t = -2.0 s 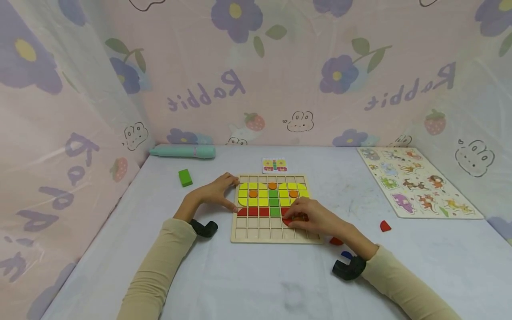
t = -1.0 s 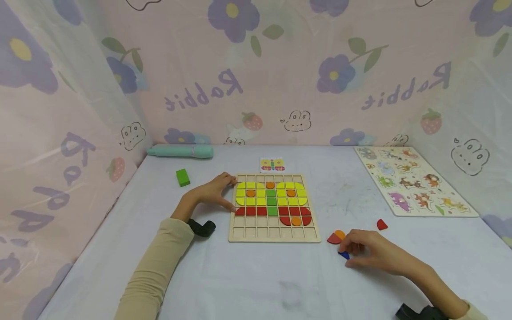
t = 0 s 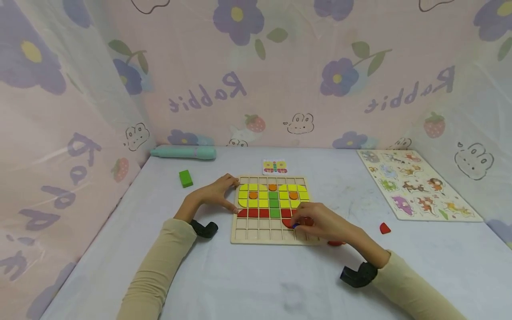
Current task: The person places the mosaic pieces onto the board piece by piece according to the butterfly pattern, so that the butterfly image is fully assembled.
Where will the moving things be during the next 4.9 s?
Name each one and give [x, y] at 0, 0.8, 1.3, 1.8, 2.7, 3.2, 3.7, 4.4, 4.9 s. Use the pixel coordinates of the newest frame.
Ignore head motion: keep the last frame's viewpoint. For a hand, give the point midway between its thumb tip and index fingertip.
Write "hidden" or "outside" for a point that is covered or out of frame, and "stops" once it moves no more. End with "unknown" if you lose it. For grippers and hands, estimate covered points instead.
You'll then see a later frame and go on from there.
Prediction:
blue semicircle mosaic piece: [294, 226] [293, 219] [284, 218] [274, 222] stops
red quarter-circle mosaic piece: [385, 228] [385, 228] [385, 228] [385, 228] [385, 228] [385, 228] [368, 217] [362, 223] [355, 222]
right hand: [296, 230] [294, 220] [288, 222] [275, 225] [330, 215] [379, 225] [373, 222] [369, 222] [357, 224]

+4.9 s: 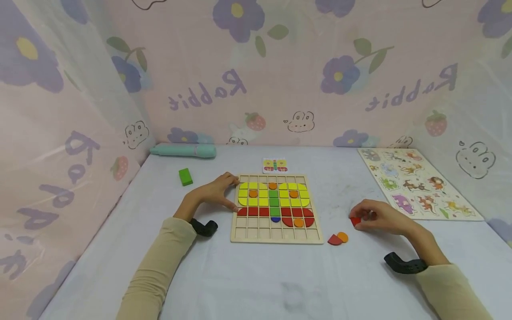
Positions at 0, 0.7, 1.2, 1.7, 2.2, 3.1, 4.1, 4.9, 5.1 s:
red quarter-circle mosaic piece: [355, 221] [269, 220] [264, 222] stops
orange round mosaic piece: [342, 236] [342, 236] [342, 236] [342, 236] [342, 236] [332, 224] [253, 222] stops
right hand: [357, 223] [270, 223] [265, 224] [278, 216] [330, 229] [332, 227] [253, 225] [254, 226] [263, 221]

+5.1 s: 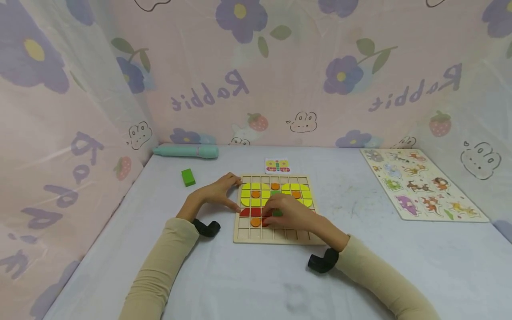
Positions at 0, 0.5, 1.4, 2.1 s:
red quarter-circle mosaic piece: [337, 241] [337, 241] [334, 239] [246, 219]
right hand: [265, 222] [324, 228] [336, 243] [246, 222]

